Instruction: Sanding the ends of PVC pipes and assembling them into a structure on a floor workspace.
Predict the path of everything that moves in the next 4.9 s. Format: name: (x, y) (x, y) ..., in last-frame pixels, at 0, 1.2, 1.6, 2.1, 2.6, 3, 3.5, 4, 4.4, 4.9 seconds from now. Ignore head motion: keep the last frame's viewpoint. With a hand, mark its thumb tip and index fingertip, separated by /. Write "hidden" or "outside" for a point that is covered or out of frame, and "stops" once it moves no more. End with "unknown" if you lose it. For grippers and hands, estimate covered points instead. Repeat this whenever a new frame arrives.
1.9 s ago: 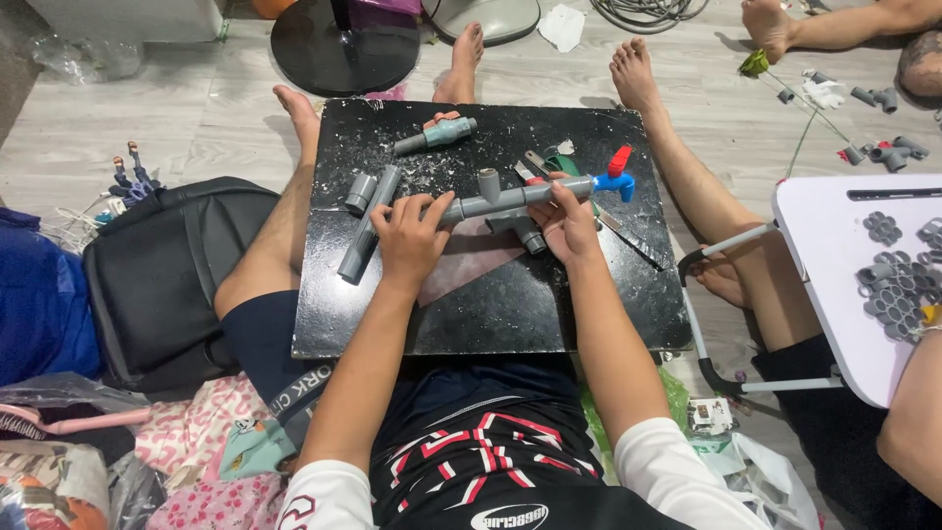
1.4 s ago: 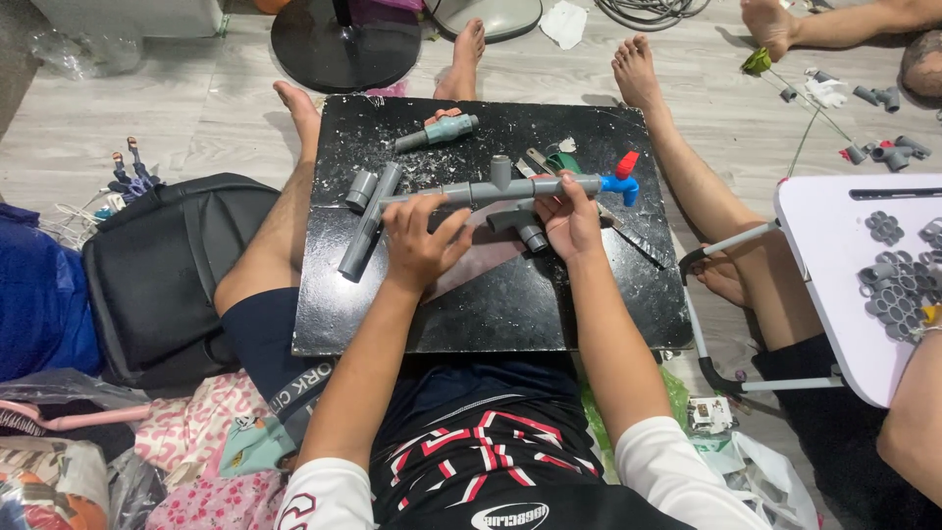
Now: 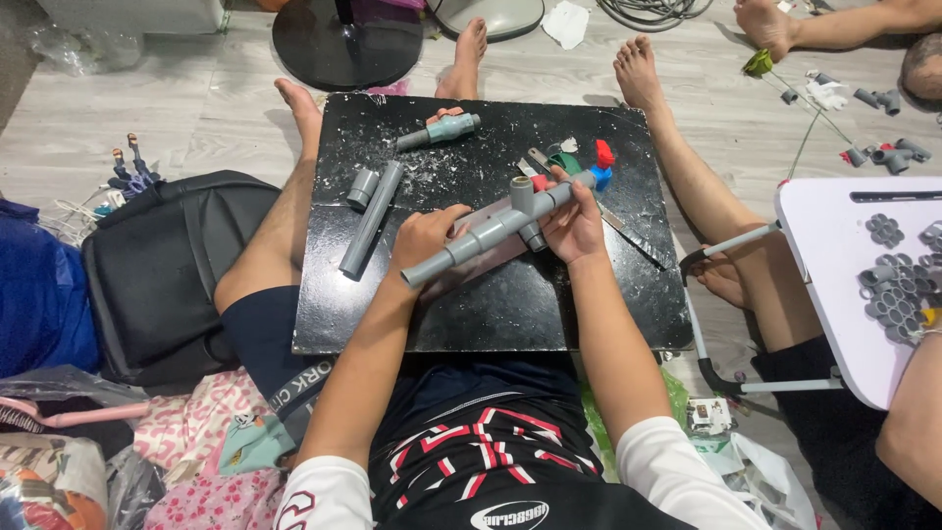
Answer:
blue tap with red handle on grey pipe: (583, 181) (586, 177) (587, 171) (578, 168) (573, 167) (573, 168) (572, 165) (575, 164) (578, 157) (572, 167)
grey PVC tee with short pipe stubs: (524, 211) (552, 220) (569, 234) (566, 242) (565, 245) (566, 256) (565, 261) (564, 265) (563, 265) (565, 257)
straight grey PVC pipe: (372, 219) (372, 219) (373, 219) (377, 220) (468, 149) (543, 167) (558, 178) (565, 180) (571, 176) (536, 178)
short grey pipe with coupling: (449, 258) (506, 283) (541, 311) (553, 319) (554, 326) stops
left hand: (466, 225)/(467, 209) (403, 198)/(405, 187) (396, 214)/(391, 201) (386, 216)/(392, 201) (466, 170)/(470, 151) (543, 184)/(552, 158) (553, 198)/(569, 181) (559, 198)/(571, 184) (573, 218)/(552, 182) (558, 225)/(506, 168)
right hand: (575, 181)/(555, 166) (594, 171)/(568, 170) (596, 172)/(569, 170) (592, 172)/(560, 168) (588, 172)/(555, 169) (587, 174)/(553, 170) (586, 178)/(552, 179) (583, 169)/(542, 169) (583, 167)/(545, 192) (585, 172)/(551, 169)

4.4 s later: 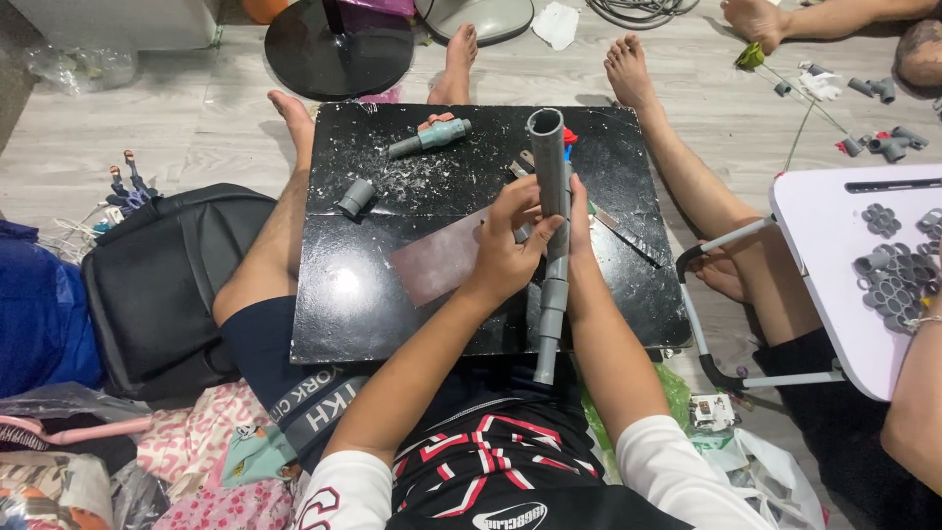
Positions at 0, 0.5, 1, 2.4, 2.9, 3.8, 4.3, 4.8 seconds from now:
blue tap with red handle on grey pipe: (568, 156) (563, 167) (565, 166) (605, 170) (595, 162) (577, 174) (581, 175) (589, 173)
grey PVC tee with short pipe stubs: (558, 265) (559, 256) (554, 244) (542, 218) (514, 204) (490, 212) stops
straight grey PVC pipe: (552, 177) (521, 179) (469, 175) (497, 200) (497, 183) stops
short grey pipe with coupling: (551, 333) (551, 331) (540, 324) (475, 257) (444, 239) (414, 252) stops
left hand: (562, 217)/(539, 183) (548, 225)/(494, 170) (492, 207)/(436, 173) (511, 268)/(491, 216) (484, 236)/(478, 211) (489, 234)/(475, 209) stops
right hand: (573, 166)/(537, 193) (577, 171)/(543, 169) (577, 172)/(547, 170) (610, 174)/(589, 168) (589, 172)/(573, 159) (544, 190)/(549, 168) (529, 202)/(548, 166) (542, 184)/(556, 166)

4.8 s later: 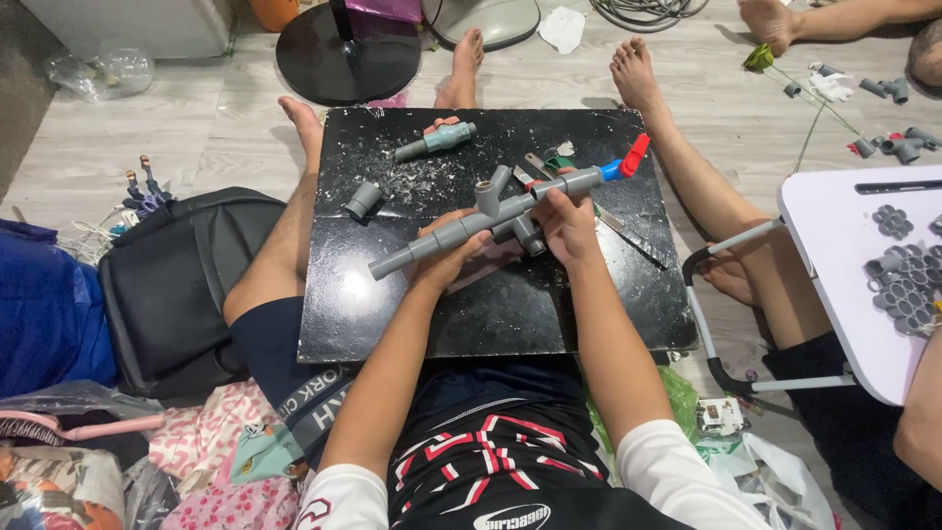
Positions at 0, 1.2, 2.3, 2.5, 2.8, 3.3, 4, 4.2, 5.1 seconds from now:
blue tap with red handle on grey pipe: (593, 177) (601, 175) (561, 181) (565, 184) (558, 190) (552, 189) (543, 187) (538, 186) (568, 182)
grey PVC tee with short pipe stubs: (490, 212) (484, 226) (477, 238) (474, 237) (465, 235) (460, 231) stops
short grey pipe with coupling: (415, 250) (400, 212) (433, 162) (431, 159) (423, 157) (417, 152) (412, 150) (409, 151) (426, 161)
left hand: (496, 234)/(482, 210) (477, 232)/(467, 230) (469, 218)/(489, 216) (462, 215)/(481, 215) (448, 215)/(470, 213) (441, 210)/(463, 212) (433, 207)/(456, 209) (429, 205)/(454, 207) (438, 203)/(455, 213)
right hand: (546, 188)/(560, 170) (561, 179)/(565, 175) (534, 197)/(519, 189) (539, 199)/(524, 191) (527, 199)/(533, 216) (551, 193)/(519, 182) (533, 191)/(529, 220) (532, 188)/(528, 217) (577, 174)/(564, 187)

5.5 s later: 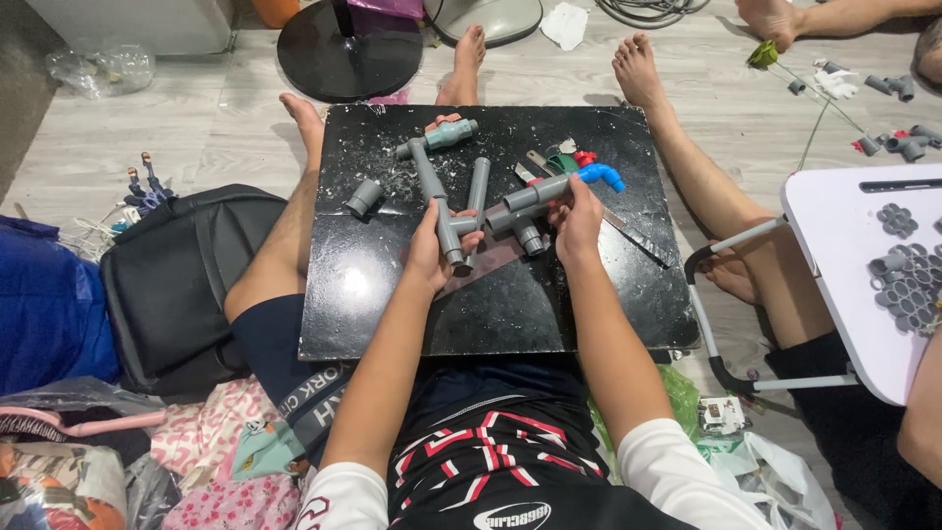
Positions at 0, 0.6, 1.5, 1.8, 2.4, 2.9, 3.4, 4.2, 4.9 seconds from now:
blue tap with red handle on grey pipe: (568, 183) (566, 183) (566, 182) (566, 182) (566, 183) (563, 181) (560, 179) (562, 180) (570, 202)
short grey pipe with coupling: (427, 172) (429, 155) (445, 167) (449, 168) (452, 176) stops
left hand: (432, 200)/(452, 216) (431, 200)/(455, 212) (438, 199)/(468, 211) (442, 201)/(472, 208) (447, 200)/(472, 215) (455, 211)/(460, 185) (445, 203)/(454, 183) (441, 202)/(448, 183) (440, 203)/(446, 182)
right hand: (575, 174)/(563, 188) (571, 175)/(562, 189) (570, 175)/(563, 190) (570, 176)/(562, 190) (570, 176)/(563, 191) (566, 173)/(557, 187) (570, 168)/(557, 183) (567, 172)/(563, 180) (598, 174)/(565, 189)

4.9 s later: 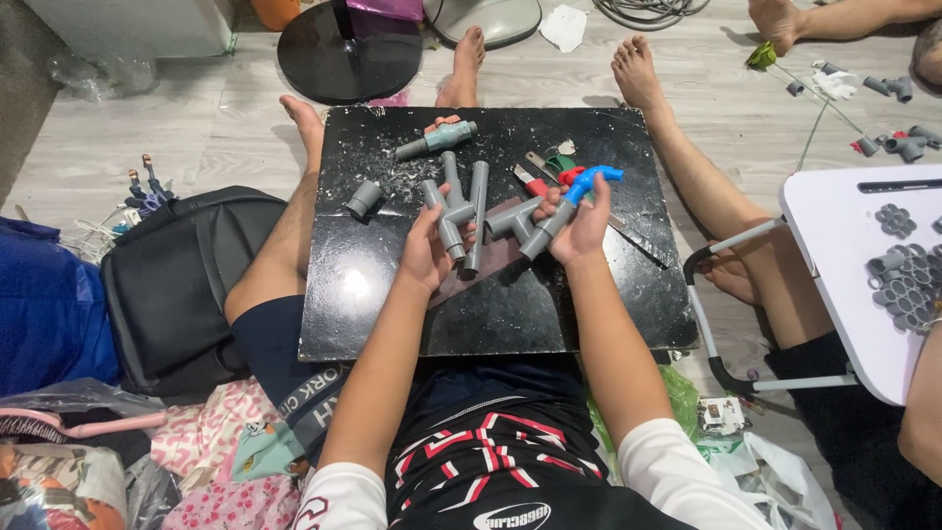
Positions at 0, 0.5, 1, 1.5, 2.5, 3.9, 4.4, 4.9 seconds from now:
right hand: (597, 175)/(565, 190) (614, 180)/(564, 169) (593, 177)/(567, 168) (595, 178)/(573, 159) (590, 178)/(555, 176) (585, 172)/(554, 175) (572, 176)/(574, 159) (564, 178)/(577, 155)

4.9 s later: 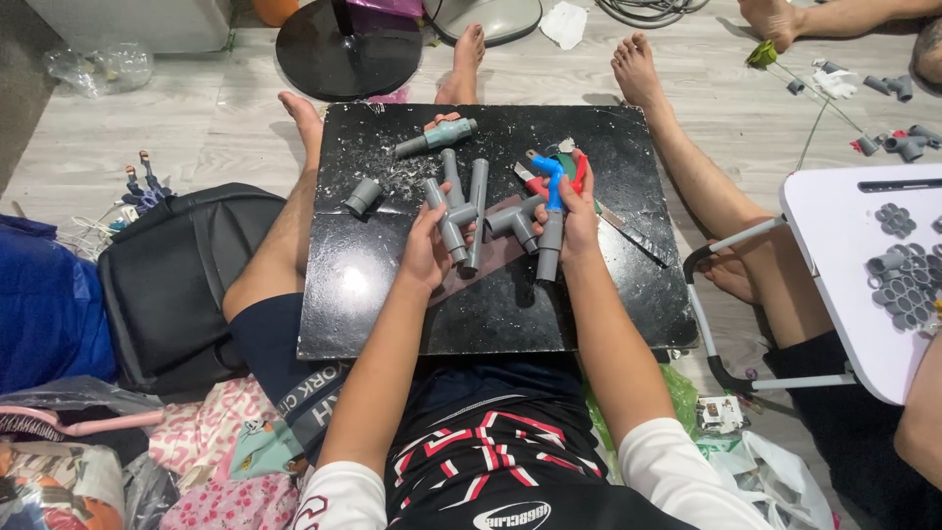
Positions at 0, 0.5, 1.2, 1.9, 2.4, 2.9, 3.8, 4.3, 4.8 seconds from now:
left hand: (443, 205)/(447, 183) (444, 205)/(447, 183) (445, 205)/(448, 184) (445, 205)/(449, 184) (445, 205)/(449, 184) (446, 205)/(448, 184) (445, 205)/(448, 184) (445, 204)/(447, 183) (433, 199)/(422, 182)
right hand: (565, 176)/(577, 153) (568, 175)/(581, 151) (569, 175)/(568, 157) (558, 177)/(566, 156) (561, 175)/(576, 160) (559, 176)/(568, 164) (618, 175)/(577, 175) (617, 182)/(578, 184) (613, 173)/(558, 167)

